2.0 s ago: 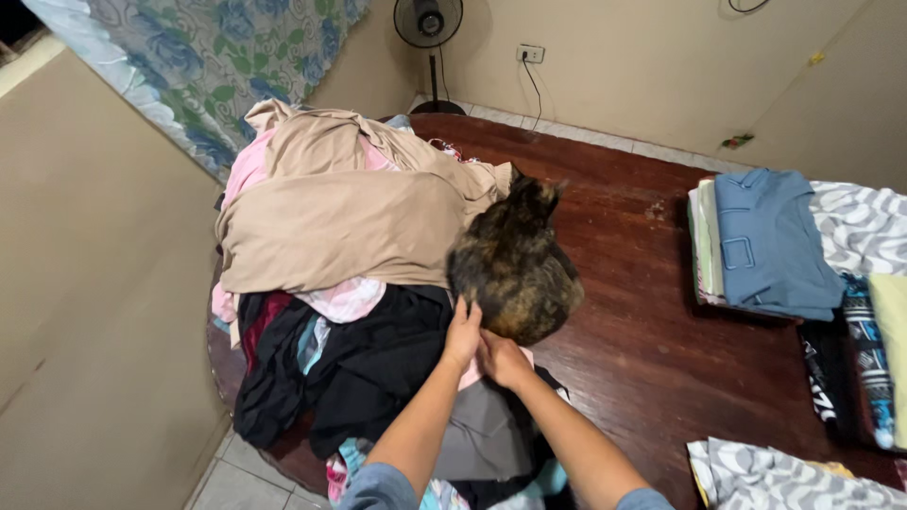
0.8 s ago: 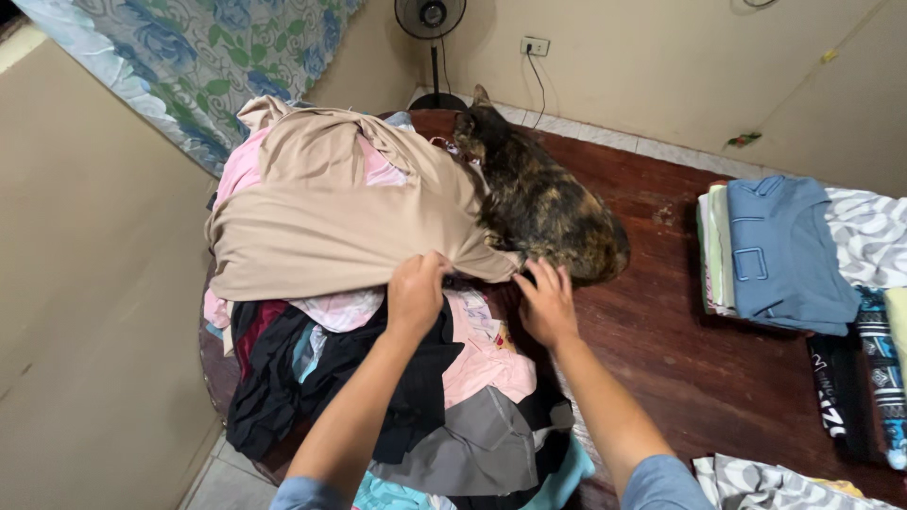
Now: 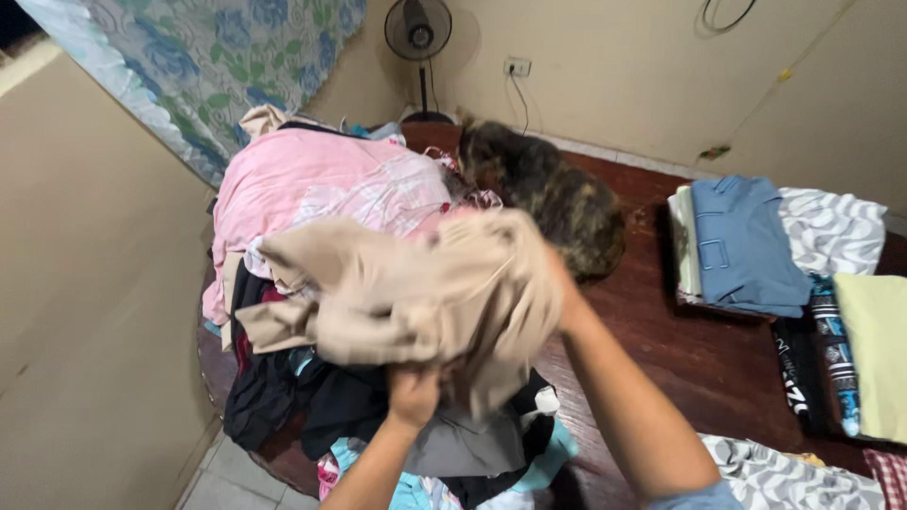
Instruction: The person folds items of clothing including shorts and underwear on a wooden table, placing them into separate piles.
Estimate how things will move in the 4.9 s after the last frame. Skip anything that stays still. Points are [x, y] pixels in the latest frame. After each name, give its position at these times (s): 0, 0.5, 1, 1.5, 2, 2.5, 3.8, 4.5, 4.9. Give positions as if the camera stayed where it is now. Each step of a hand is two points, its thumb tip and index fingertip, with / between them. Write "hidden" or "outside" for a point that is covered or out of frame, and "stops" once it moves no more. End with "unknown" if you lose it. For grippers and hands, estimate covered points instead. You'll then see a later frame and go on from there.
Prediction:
beige pants: [418, 295] [385, 369] [421, 414] [563, 482] outside outside outside outside outside
left hand: [452, 353]/[455, 357] [460, 402]/[443, 378] [589, 495]/[589, 480] outside outside outside [728, 496]/[694, 478] outside [473, 412]/[468, 396]
right hand: [496, 290]/[496, 222] [510, 442]/[493, 411] [600, 472]/[594, 453] outside outside outside/[682, 501] [701, 362]/[676, 348] [685, 354]/[651, 347] [733, 371]/[699, 352]

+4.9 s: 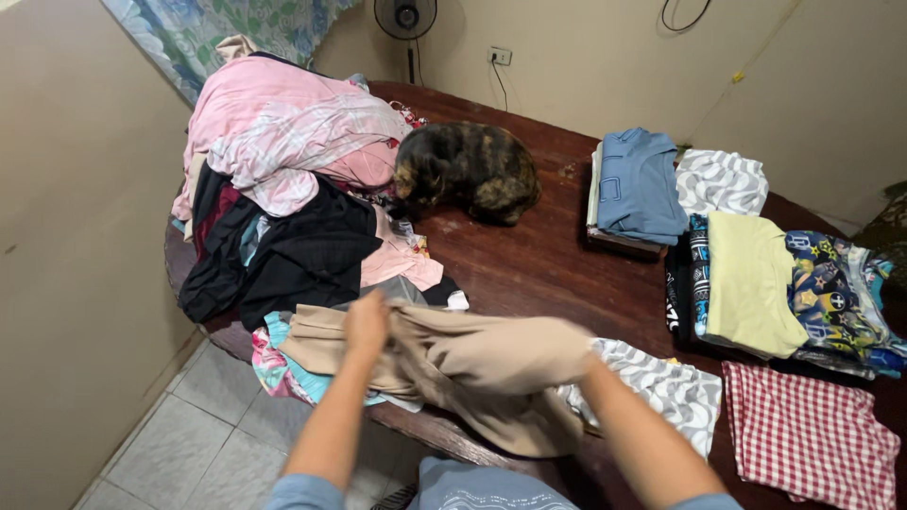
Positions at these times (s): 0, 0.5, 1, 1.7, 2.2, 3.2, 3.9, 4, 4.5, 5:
beige pants: [468, 366] [454, 324] [441, 323] [495, 311] [512, 335] [582, 309] [577, 335] [552, 332] [508, 326] [495, 318]
left hand: [386, 302]/[384, 291] [317, 318]/[325, 315] [431, 340]/[442, 342] [422, 311]/[455, 313] [507, 315]/[507, 295] [564, 365]/[575, 344] [513, 325]/[535, 316] [488, 302]/[507, 291] [279, 269]/[302, 256] [433, 258]/[443, 276]
right hand: [580, 256]/[563, 249] [688, 245]/[689, 233] [463, 337]/[459, 303] [587, 254]/[570, 251] [562, 306]/[564, 295] [554, 255]/[545, 247] [609, 270]/[593, 263] [606, 285]/[587, 278] [765, 292]/[732, 280] [574, 280]/[576, 254]

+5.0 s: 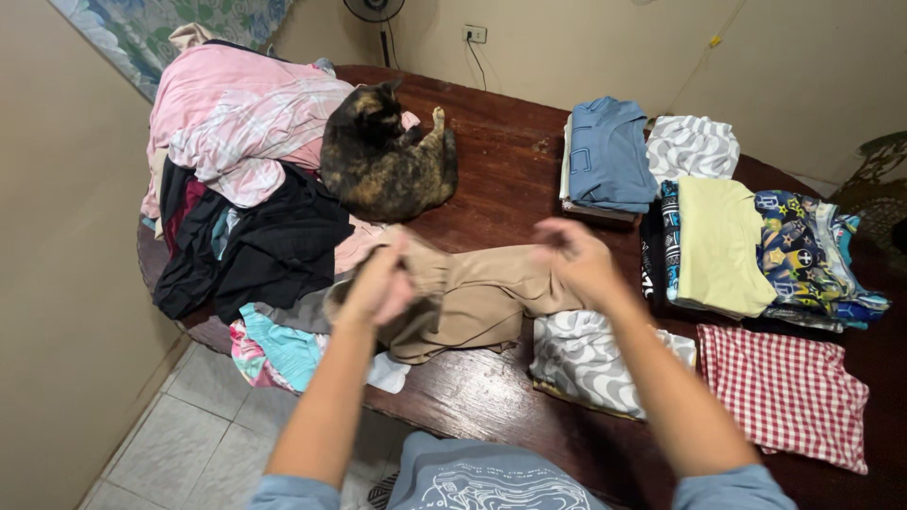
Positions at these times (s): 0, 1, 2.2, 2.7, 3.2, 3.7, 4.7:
beige pants: [461, 295] [495, 301] [497, 311] [473, 309] [463, 317] [435, 304] [425, 325]
left hand: [396, 238]/[407, 256] [433, 303]/[423, 286] [476, 274]/[461, 254] [420, 304]/[421, 285] [386, 306]/[383, 290] [300, 310]/[297, 304] [291, 336]/[284, 323]
right hand: [539, 255]/[542, 229] [617, 272]/[578, 270] [484, 289]/[468, 258] [482, 292]/[480, 275] [447, 306]/[435, 260] [538, 266]/[526, 255] [465, 259]/[467, 261]

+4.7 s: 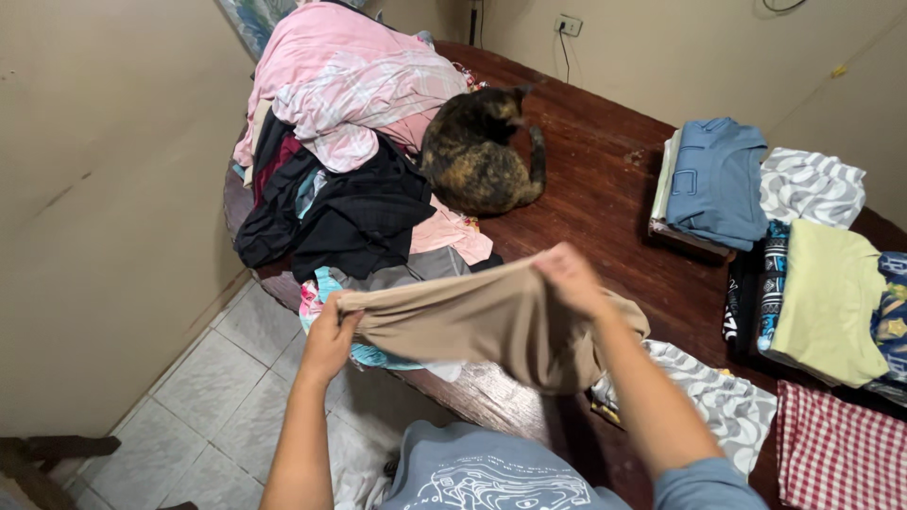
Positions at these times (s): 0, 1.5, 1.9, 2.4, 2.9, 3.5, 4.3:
beige pants: [489, 323] [625, 276] [676, 279] [619, 318] [600, 336] [610, 332] [607, 262]
left hand: [358, 310]/[353, 295] [513, 201]/[532, 201] [536, 171]/[571, 178] [518, 208]/[541, 215] [512, 242]/[525, 255] [543, 280]/[553, 255] [518, 213]/[504, 136]
right hand: [540, 262]/[541, 264] [807, 233]/[802, 236] outside [786, 266]/[780, 238] [727, 311]/[743, 271] [727, 276]/[728, 266] [768, 234]/[815, 169]

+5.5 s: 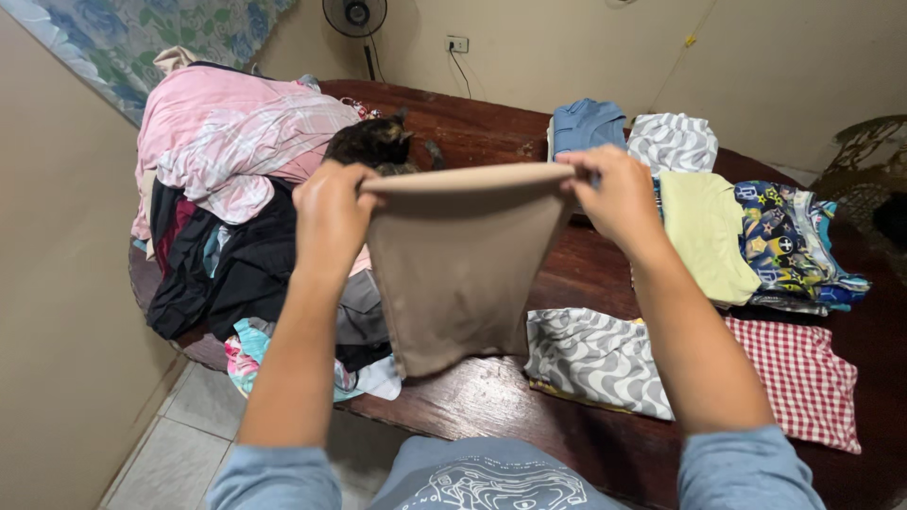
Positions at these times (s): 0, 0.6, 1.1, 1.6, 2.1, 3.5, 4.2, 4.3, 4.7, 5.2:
beige pants: [461, 266] [468, 222] [462, 316] [466, 328] [464, 336] [550, 353] [791, 430] [819, 443] [883, 425] [786, 388]
left hand: [385, 201]/[374, 175] [357, 202]/[343, 187] [395, 212]/[386, 201] [418, 399]/[415, 379] [437, 354]/[428, 358] [560, 400]/[573, 362] [707, 421]/[708, 375] [722, 403]/[704, 361] [801, 375]/[824, 357] [717, 462]/[725, 433]
right hand: [571, 184]/[562, 158] [607, 191]/[614, 178] [519, 198]/[527, 195] [536, 367]/[537, 356] [493, 351]/[494, 329] [610, 352]/[584, 329] [842, 464]/[811, 430] [881, 489]/[844, 448] outside [839, 464]/[819, 434]

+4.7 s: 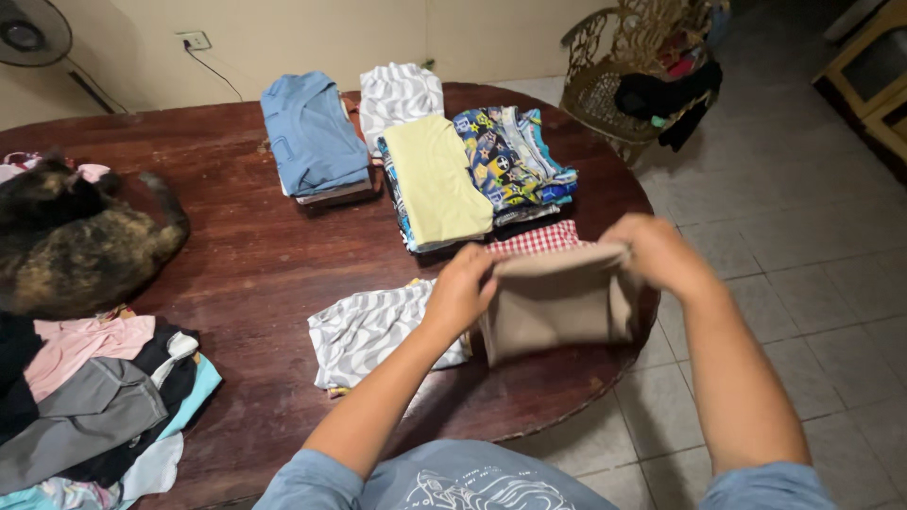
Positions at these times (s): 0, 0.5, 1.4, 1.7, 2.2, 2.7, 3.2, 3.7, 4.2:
beige pants: [556, 300] [537, 283] [542, 272] [542, 272] [542, 272] hidden hidden hidden hidden
tortoiseshell cat: [74, 244] [74, 244] [74, 244] [74, 244] [74, 244] [74, 244] [74, 244] [86, 195] [123, 161]
heap of mixed unfolded clothes: [64, 390] [64, 390] [64, 390] [64, 390] [64, 390] [64, 390] outside outside outside
left hand: [497, 282]/[506, 259] [511, 369]/[512, 341] [455, 340]/[457, 328] [299, 368]/[296, 355] [172, 374]/[170, 362] [23, 326]/outside outside outside outside
right hand: [617, 258]/[599, 241] [600, 325]/[583, 306] [498, 305]/[495, 274] [419, 309]/[410, 279] [251, 334]/[233, 312] [150, 280]/[159, 264] [97, 274]/[127, 279] [112, 247]/[149, 262] [142, 199]/[169, 213]

